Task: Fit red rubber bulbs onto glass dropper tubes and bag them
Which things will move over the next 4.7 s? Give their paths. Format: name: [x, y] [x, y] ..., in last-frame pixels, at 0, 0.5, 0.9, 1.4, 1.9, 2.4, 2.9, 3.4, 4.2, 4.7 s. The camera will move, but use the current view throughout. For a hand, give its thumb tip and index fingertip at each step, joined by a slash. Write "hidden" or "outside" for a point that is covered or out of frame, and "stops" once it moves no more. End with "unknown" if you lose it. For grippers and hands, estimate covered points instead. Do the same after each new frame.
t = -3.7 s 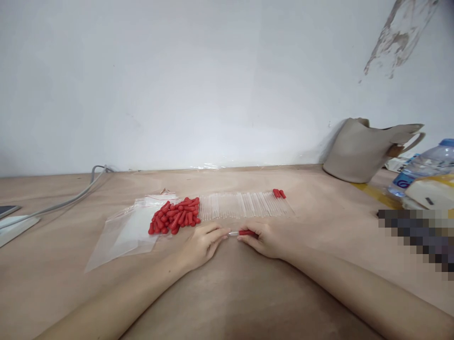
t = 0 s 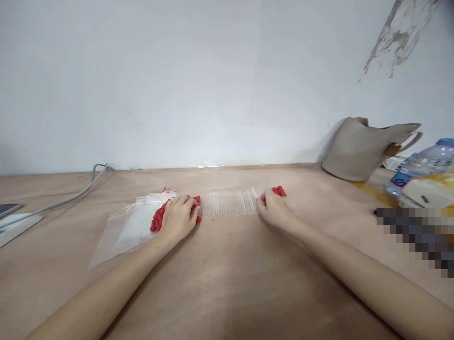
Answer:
red rubber bulb: hidden hidden [222, 217] [223, 221] [223, 225] [227, 233] [226, 232] stops
clear glass dropper tube: [256, 197] [251, 210] [243, 218] [240, 222] [241, 227] [241, 232] [241, 229] [240, 231] stops
left hand: [197, 206]/[196, 209] [198, 201]/[197, 203] [224, 222]/[220, 220] [227, 225]/[223, 219] [228, 229]/[231, 229] [232, 235]/[234, 238] [230, 235]/[233, 236] stops
right hand: [260, 200]/[261, 204] [252, 214]/[250, 215] [250, 222]/[243, 220] [244, 227]/[239, 226] [244, 231]/[237, 232] [246, 232]/[241, 237] [247, 230]/[244, 235] [245, 231]/[241, 234] [241, 232]/[240, 237] [239, 231]/[245, 240]

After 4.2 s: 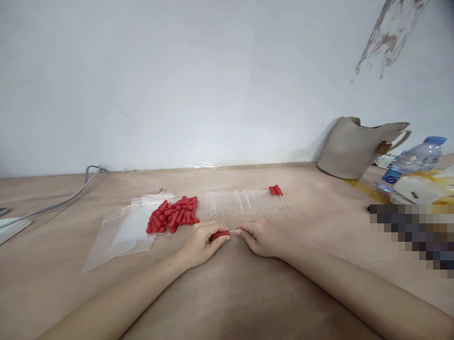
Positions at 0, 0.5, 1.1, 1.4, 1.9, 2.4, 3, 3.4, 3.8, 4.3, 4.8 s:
red rubber bulb: [221, 233] [220, 232] [259, 176] [276, 183] [274, 186] stops
clear glass dropper tube: [236, 231] [235, 230] [268, 191] [283, 196] hidden hidden hidden hidden hidden hidden hidden
left hand: [228, 235]/[231, 235] [227, 235]/[229, 234] [220, 230]/[222, 211] [221, 230]/[224, 216] [221, 230]/[224, 217] [221, 231]/[225, 221] [222, 230]/[225, 223] [222, 230]/[226, 224] [221, 231]/[225, 224] [221, 229]/[223, 226] [184, 210]/[173, 213]
right hand: [238, 231]/[237, 236] [236, 230]/[242, 240] [269, 190]/[268, 195] [281, 189]/[284, 197] [277, 194]/[281, 199] [276, 197]/[275, 198] [275, 199]/[272, 200] [276, 200]/[275, 204] [276, 199]/[276, 205] [271, 196]/[271, 198] [256, 217]/[248, 217]

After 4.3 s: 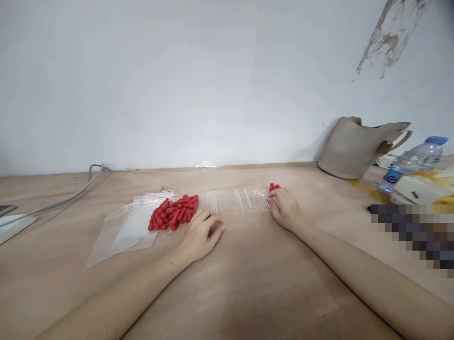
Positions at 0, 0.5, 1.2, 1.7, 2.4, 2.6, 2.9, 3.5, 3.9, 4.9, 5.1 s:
red rubber bulb: hidden hidden hidden [220, 221] [221, 221] [223, 223] [226, 231] [220, 226] [222, 229] stops
clear glass dropper tube: hidden [248, 214] [247, 213] [239, 218] [238, 221] [238, 223] [239, 229] [238, 223] [239, 226] stops
left hand: [222, 228]/[224, 225] [185, 209]/[175, 212] [196, 202]/[192, 207] [226, 224]/[225, 224] [226, 223]/[229, 221] [226, 225]/[230, 225] [229, 231]/[231, 234] [229, 228]/[229, 223] [230, 230]/[231, 230] [231, 233]/[233, 233] [231, 233]/[232, 228]
right hand: [272, 196]/[272, 198] [257, 216]/[249, 216] [254, 216]/[249, 215] [246, 219]/[242, 219] [242, 224]/[238, 226] [242, 225]/[237, 228] [244, 229]/[243, 235] [245, 225]/[240, 223] [245, 226]/[242, 230] [238, 230]/[241, 238] [240, 228]/[244, 237]

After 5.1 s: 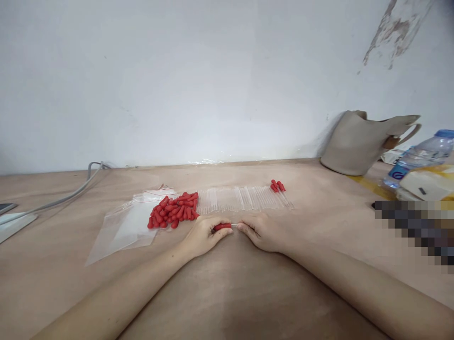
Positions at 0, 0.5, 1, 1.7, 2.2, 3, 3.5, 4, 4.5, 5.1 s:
red rubber bulb: [223, 227] [281, 172] [285, 186] stops
clear glass dropper tube: [238, 225] [290, 185] [291, 197] hidden hidden hidden hidden hidden hidden hidden
left hand: [231, 230]/[232, 225] [223, 221]/[227, 218] [225, 226]/[229, 221] [226, 227]/[230, 223] [227, 228]/[231, 225] [191, 211]/[194, 213] [189, 213]/[191, 218] [228, 225]/[229, 222] [227, 223]/[229, 222] [229, 227]/[232, 228]
right hand: [240, 226]/[244, 234] [287, 183]/[286, 189] [291, 194]/[293, 198] [280, 195]/[280, 197] [278, 195]/[281, 202] [248, 223]/[250, 225] [241, 227]/[242, 228] [247, 217]/[246, 220] [246, 220]/[244, 222] [246, 221]/[243, 226]

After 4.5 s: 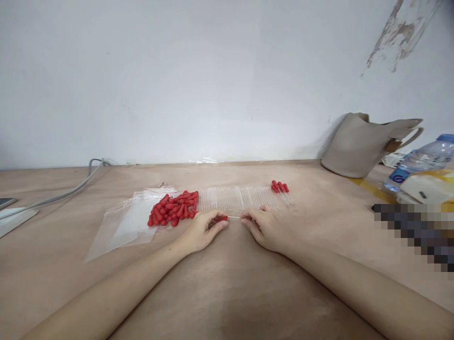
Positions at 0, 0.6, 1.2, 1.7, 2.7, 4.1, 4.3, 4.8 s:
red rubber bulb: [221, 218] [224, 224] [223, 222] [223, 226] [286, 178] [285, 186] stops
clear glass dropper tube: [238, 218] [239, 222] [240, 221] [238, 224] [294, 191] hidden hidden [291, 200]
left hand: [227, 222]/[229, 222] [229, 226]/[232, 228] [229, 225]/[231, 223] [230, 229]/[232, 225] [225, 221]/[232, 219] [227, 225]/[233, 223] [224, 220]/[228, 218] [194, 201]/[194, 202]
right hand: [246, 220]/[244, 222] [246, 221]/[243, 226] [247, 222]/[245, 225] [241, 224]/[241, 229] [288, 188]/[292, 194] [275, 199]/[278, 207] [275, 198]/[278, 205] [253, 214]/[249, 211]

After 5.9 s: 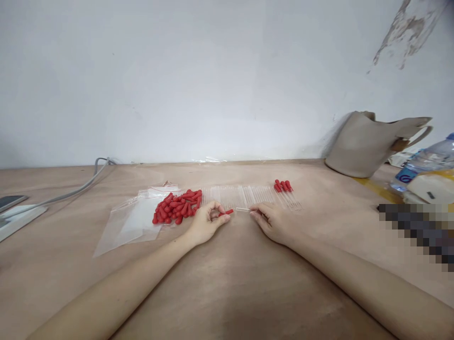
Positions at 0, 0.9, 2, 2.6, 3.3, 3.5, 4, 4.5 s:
red rubber bulb: [227, 212] [229, 222] [225, 223] [224, 223] [276, 180] [283, 179] [281, 182] [281, 183]
clear glass dropper tube: [247, 210] [244, 222] [242, 222] [239, 223] [286, 193] [291, 191] [288, 195] hidden
left hand: [231, 217]/[223, 215] [234, 223]/[233, 225] [233, 227]/[233, 225] [233, 226]/[234, 223] [224, 221]/[225, 212] [224, 221]/[225, 214] [224, 221]/[225, 215] [205, 200]/[205, 201]
right hand: [253, 213]/[249, 213] [249, 222]/[246, 225] [245, 221]/[244, 225] [241, 222]/[243, 229] [283, 187]/[287, 195] [290, 188]/[292, 196] [281, 192]/[287, 198] [279, 197]/[281, 203]

